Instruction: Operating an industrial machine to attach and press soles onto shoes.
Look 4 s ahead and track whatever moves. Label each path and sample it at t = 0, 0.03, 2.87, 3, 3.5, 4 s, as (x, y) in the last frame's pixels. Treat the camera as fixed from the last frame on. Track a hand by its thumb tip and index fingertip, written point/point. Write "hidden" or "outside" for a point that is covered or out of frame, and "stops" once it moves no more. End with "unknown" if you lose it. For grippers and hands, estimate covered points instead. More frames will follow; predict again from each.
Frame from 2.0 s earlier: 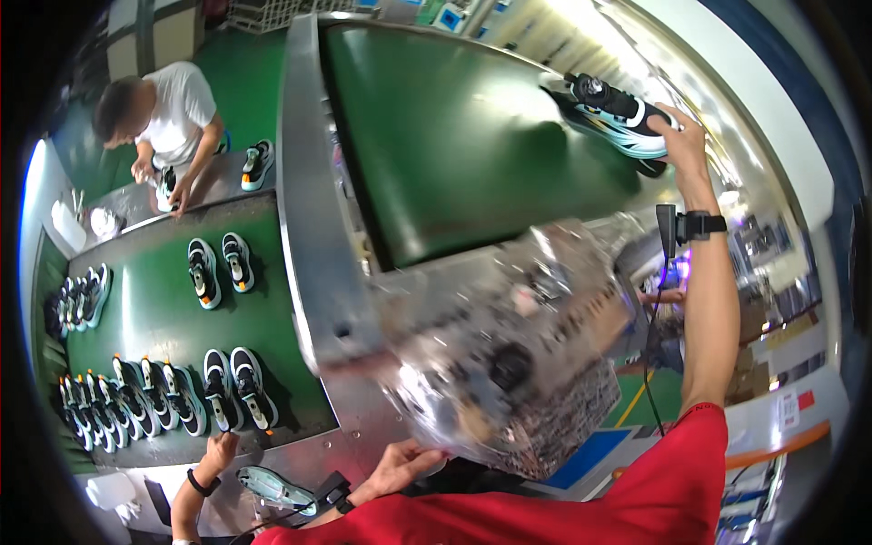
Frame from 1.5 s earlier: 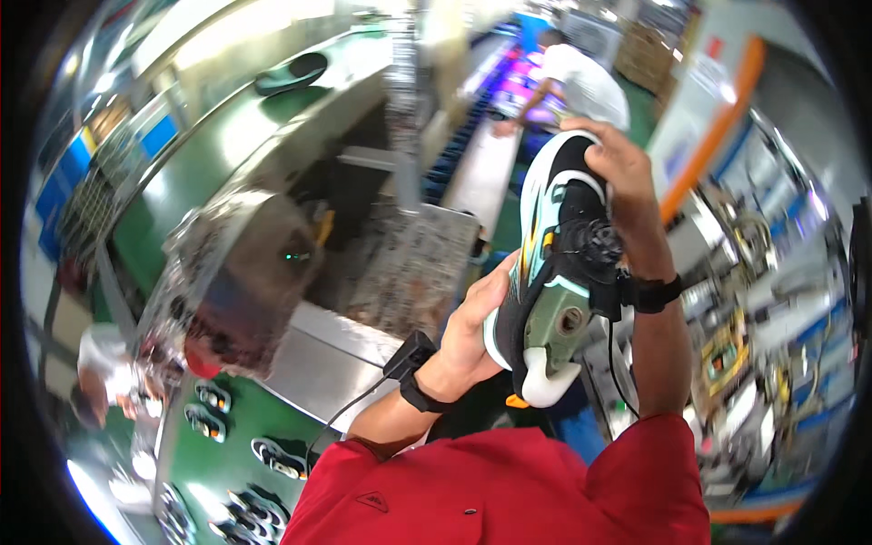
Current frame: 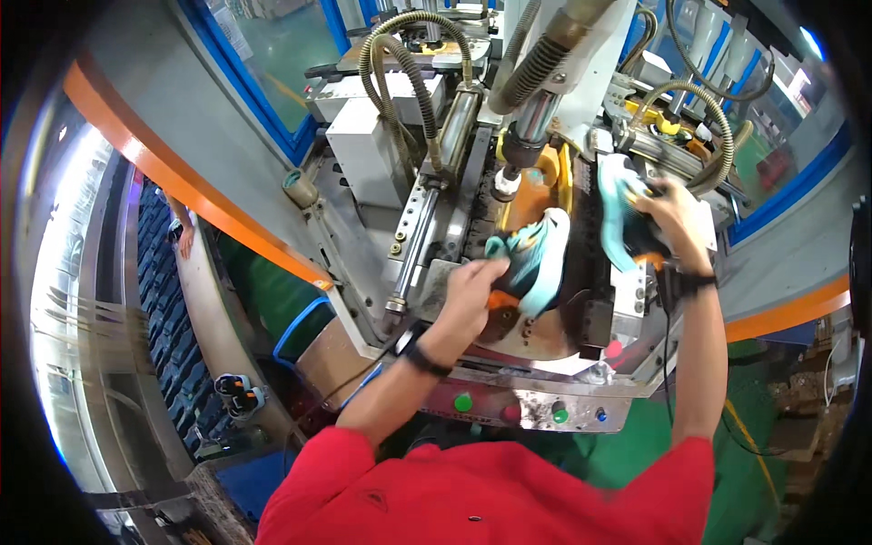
black and mint sneaker: (531, 263) (523, 271) outside outside outside outside
left hand: (505, 266)/(509, 265) (494, 282)/(500, 277) outside outside outside outside
right hand: (642, 206)/(655, 192) (624, 196)/(637, 182) unknown

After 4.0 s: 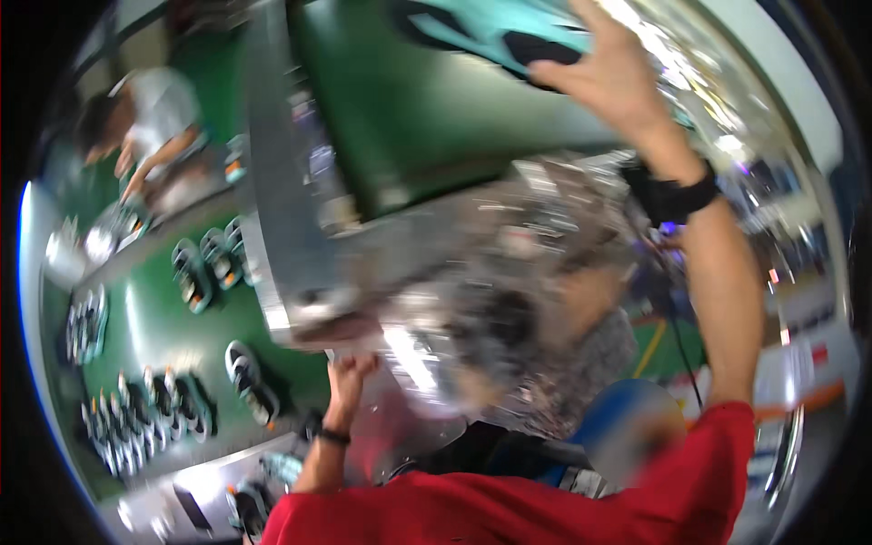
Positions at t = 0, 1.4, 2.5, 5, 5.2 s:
black and mint sneaker: (497, 30) outside (633, 537) hidden hidden
black and mint sneaker: hidden (651, 540) (646, 490) (311, 406) (260, 381)
left hand: (348, 362)/(355, 366) outside/(641, 536) (647, 490)/(643, 485) (308, 420)/(304, 420) (269, 396)/(260, 397)
right hand: (529, 57)/outside outside (639, 534)/(642, 542) (740, 408)/(747, 397) (752, 264)/(759, 238)

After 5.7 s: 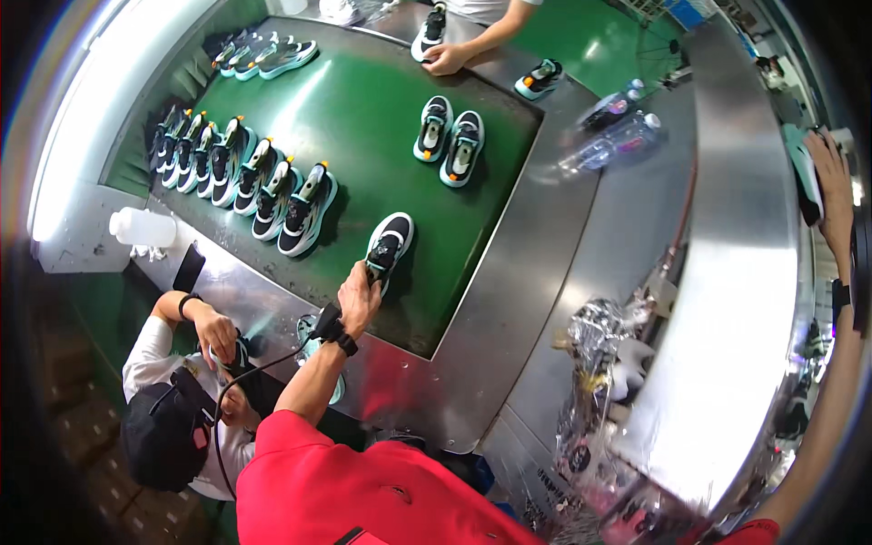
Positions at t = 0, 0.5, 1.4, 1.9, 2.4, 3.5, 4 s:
black and mint sneaker: (804, 173) (829, 241) outside outside outside outside outside
left hand: (378, 282)/(367, 264) (387, 295)/(379, 274) outside outside outside outside outside
right hand: (832, 195)/(813, 139) (828, 265)/(849, 242) outside outside outside outside outside

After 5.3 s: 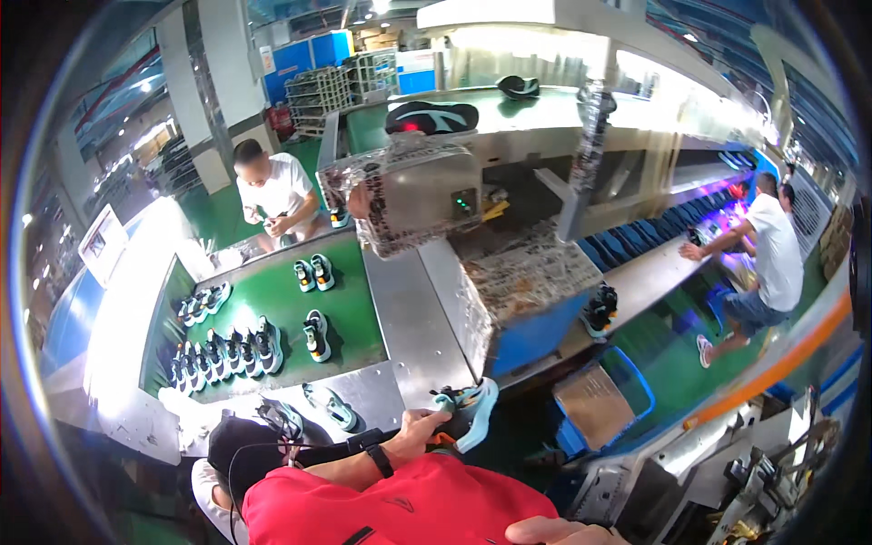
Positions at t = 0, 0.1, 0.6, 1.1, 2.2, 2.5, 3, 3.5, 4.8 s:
black and mint sneaker: (463, 414) (442, 388) (351, 289) (339, 258) hidden hidden hidden hidden hidden
black and mint sneaker: (432, 119) (432, 119) (432, 119) (446, 115) (578, 120) (716, 342) outside hidden outside
black and mint sneaker: hidden hidden hidden hidden outside outside outside outside (673, 458)
left hand: (449, 415)/(447, 420) (429, 392)/(428, 399) (355, 304)/(357, 314) (350, 274)/(343, 281) (460, 319)/(462, 285) (670, 393)/(676, 319) outside outside (650, 435)/(646, 436)
right hand: outside/(603, 541) outside/(547, 489) (439, 120)/(441, 96) (456, 121)/(443, 111) (551, 122)/(602, 96) (695, 348)/(773, 338) outside unknown

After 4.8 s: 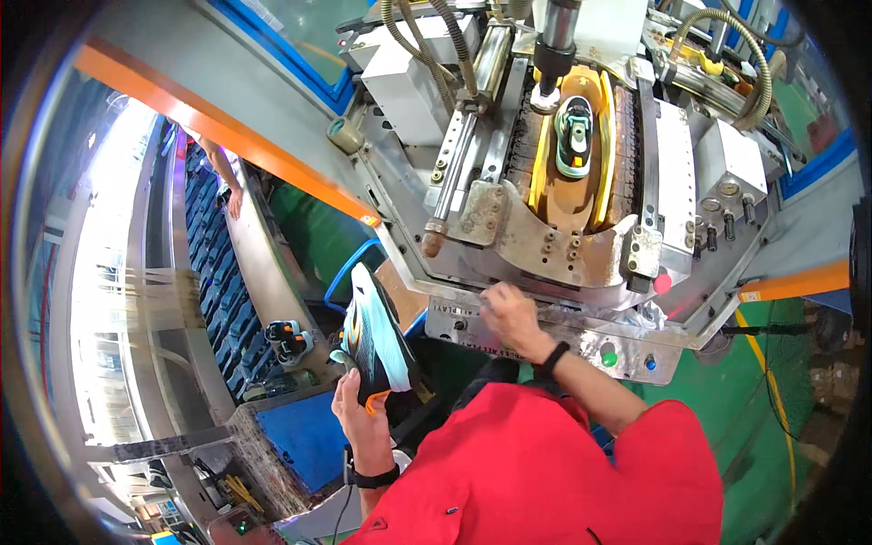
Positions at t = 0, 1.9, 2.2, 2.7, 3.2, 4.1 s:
black and mint sneaker: (373, 337) (383, 534) outside outside outside hidden
black and mint sneaker: outside outside outside outside outside (327, 403)
left hand: (352, 376)/(357, 373) (396, 522)/(402, 519) (370, 535)/(377, 534) outside (350, 514)/(351, 507) (330, 422)/(331, 375)
right hand: (487, 307)/(487, 297) (233, 169)/(223, 155) (138, 457)/(131, 466) outside (187, 533)/(175, 528) (367, 435)/(356, 357)

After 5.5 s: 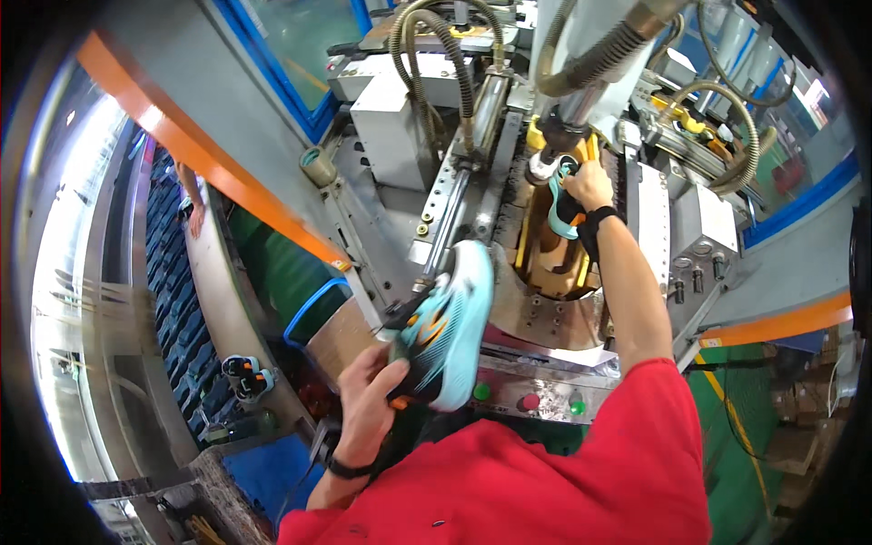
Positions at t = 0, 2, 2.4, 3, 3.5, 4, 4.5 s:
black and mint sneaker: (444, 330) (367, 509) outside outside outside outside hidden
black and mint sneaker: (130, 525) (130, 525) (130, 525) (130, 525) outside (172, 493) (396, 372)
left hand: (401, 364)/(402, 345) (374, 513)/(374, 507) outside/(387, 543) outside outside outside (378, 473)/(360, 428)

